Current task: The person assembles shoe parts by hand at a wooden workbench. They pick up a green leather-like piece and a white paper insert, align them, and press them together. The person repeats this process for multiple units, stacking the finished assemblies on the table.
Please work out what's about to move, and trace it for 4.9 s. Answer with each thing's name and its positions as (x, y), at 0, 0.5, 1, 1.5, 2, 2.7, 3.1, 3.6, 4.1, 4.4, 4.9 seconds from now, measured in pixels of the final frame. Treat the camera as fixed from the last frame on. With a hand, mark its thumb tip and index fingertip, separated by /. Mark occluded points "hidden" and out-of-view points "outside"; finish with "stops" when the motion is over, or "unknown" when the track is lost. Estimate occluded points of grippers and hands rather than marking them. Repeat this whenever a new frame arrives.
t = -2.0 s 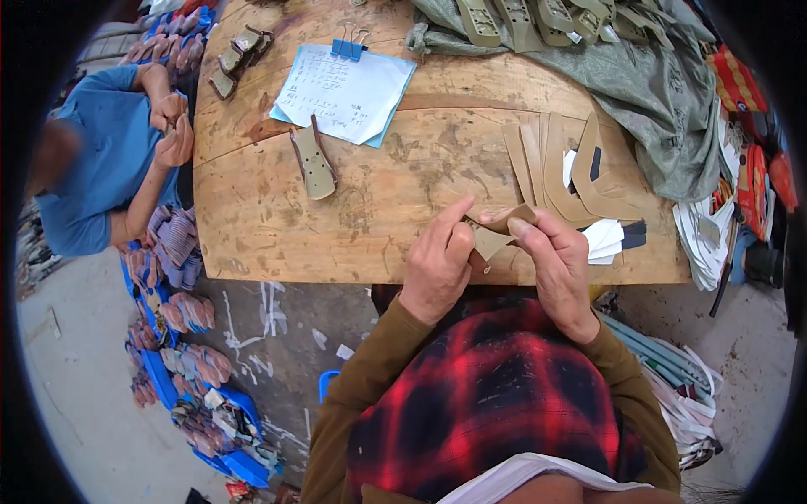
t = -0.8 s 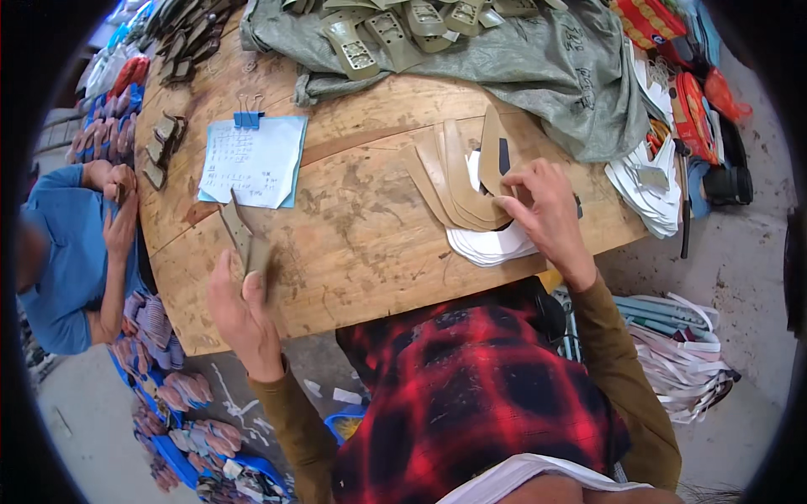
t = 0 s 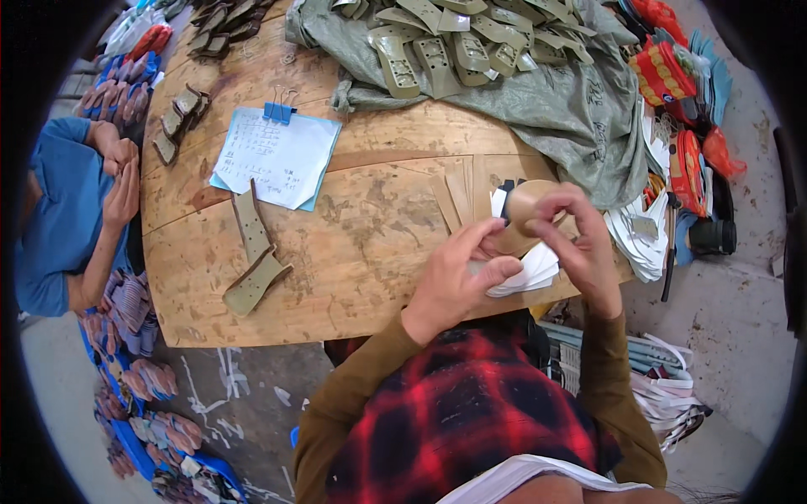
tan U-shaped strip: (527, 208) (324, 233) (405, 270) (402, 267) (404, 260) (414, 277) (423, 285) (410, 279) (440, 251) (441, 254) (423, 271)
olive green perforated shoe piece: (396, 64) (394, 50) (488, 213) (462, 266) (458, 264) (452, 307) (448, 302) (434, 290) (454, 280) (454, 288) (430, 291)
left hand: (510, 260)/(499, 233) (330, 231)/(346, 205) (384, 252)/(410, 227) (388, 261)/(424, 234) (390, 261)/(427, 236) (391, 273)/(387, 282) (419, 293)/(416, 300) (401, 294)/(399, 283) (426, 291)/(421, 264) (428, 283)/(442, 279) (426, 246)/(419, 273)
right hand: (534, 223)/(543, 210) (383, 83)/(415, 57) (485, 231)/(490, 186) (449, 284)/(455, 252) (448, 280)/(455, 248) (458, 308)/(457, 295) (454, 309)/(453, 288) (447, 301)/(441, 281) (452, 302)/(445, 267) (451, 314)/(435, 274) (450, 317)/(444, 278)

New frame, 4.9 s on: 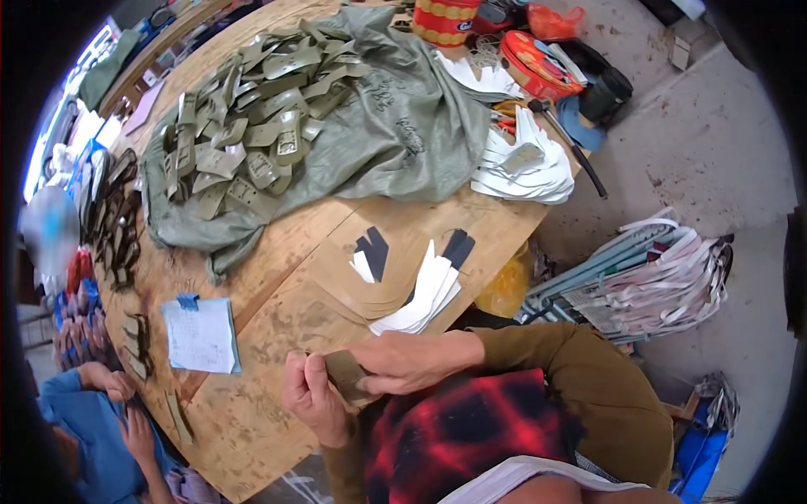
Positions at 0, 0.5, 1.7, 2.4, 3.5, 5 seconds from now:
tan U-shaped strip: (335, 362) (327, 382) (369, 323) (356, 336) (211, 410) (211, 410)
olive green perforated shoe piece: (347, 375) (336, 379) (376, 355) (352, 353) (205, 410) (205, 410)
tan U-shaped strip: hidden hidden (359, 308) (359, 308) (381, 283) (317, 353)
olive green perforated shoe piece: (260, 170) (260, 170) (260, 170) (260, 170) (260, 170) (328, 266)
left hand: (310, 353)/(323, 372) (353, 367)/(335, 337) (352, 366)/(340, 368) (348, 363)/(342, 351) (399, 328)/(382, 306) (291, 357)/(303, 326)
right hand: (370, 386)/(345, 362) (369, 368)/(346, 358) (348, 344)/(338, 343) (346, 335)/(336, 340) (400, 287)/(397, 270) (337, 290)/(324, 272)

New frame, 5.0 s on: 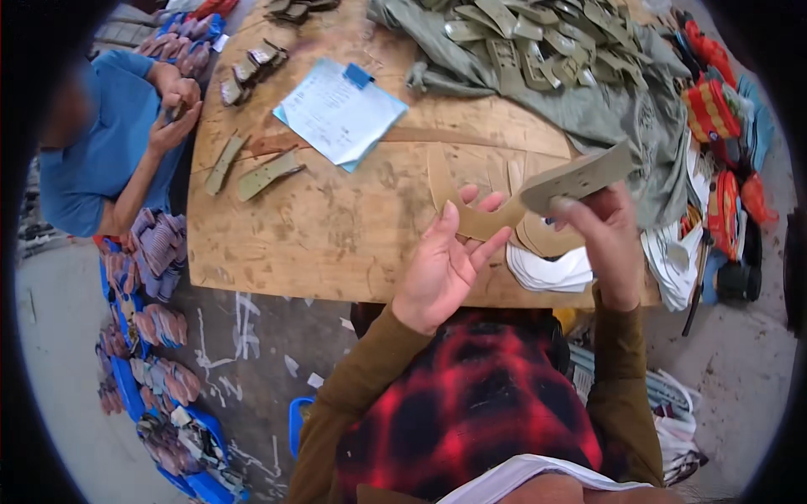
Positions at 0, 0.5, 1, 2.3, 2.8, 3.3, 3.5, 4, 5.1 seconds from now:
tan U-shaped strip: (479, 223) (468, 232) (469, 231) (472, 257) (474, 258) (484, 227) (481, 231) (476, 241) (510, 229)
olive green perforated shoe piece: (577, 178) (525, 223) (521, 226) (499, 266) (488, 261) (498, 257) (490, 264) (495, 256) (476, 258)
left hand: (444, 203)/(476, 191) (457, 218)/(486, 204) (459, 217)/(489, 206) (473, 268)/(481, 244) (467, 270)/(477, 242) (481, 246)/(485, 247) (489, 227)/(488, 243) (484, 270)/(483, 253) (461, 254)/(461, 246)
right hand: (562, 199)/(560, 176) (516, 242)/(518, 212) (512, 246)/(516, 213) (506, 275)/(508, 259) (496, 278)/(496, 257) (491, 284)/(482, 244) (483, 291)/(479, 265) (492, 284)/(487, 252) (496, 235)/(485, 230)

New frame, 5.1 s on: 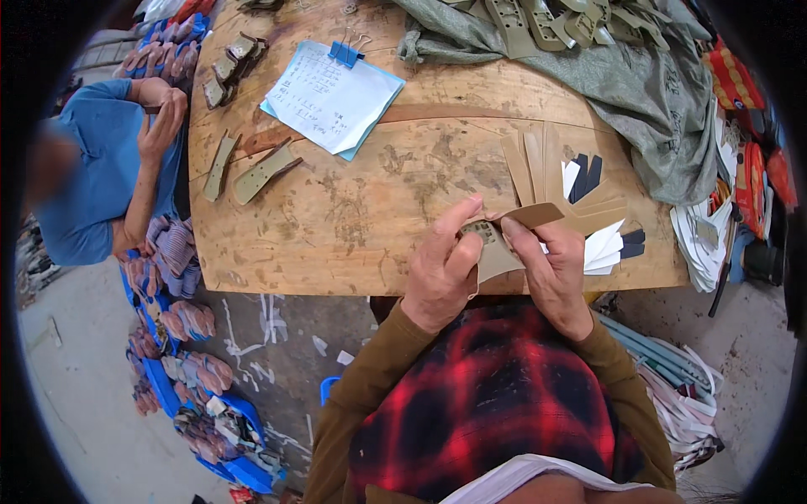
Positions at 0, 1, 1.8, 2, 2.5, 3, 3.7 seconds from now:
tan U-shaped strip: (530, 215) (494, 201) (303, 185) (291, 206) stops
olive green perforated shoe piece: (493, 251) (475, 210) (298, 184) (283, 204) stops
stack of tan U-shaped strips: (542, 183) (542, 183) (542, 183) (545, 199) (544, 202) (550, 191) (539, 193)
left hand: (476, 243)/(476, 238) (483, 231)/(476, 208) (304, 198)/(271, 178) (472, 220)/(468, 194) (535, 188)/(530, 160) (544, 174)/(533, 156) (532, 255)/(539, 237)
right hand: (514, 225)/(501, 218) (584, 192)/(555, 177) (583, 218)/(592, 200) (554, 232)/(571, 204) (536, 238)/(559, 198) (556, 219)/(565, 187) (568, 228)/(558, 201)

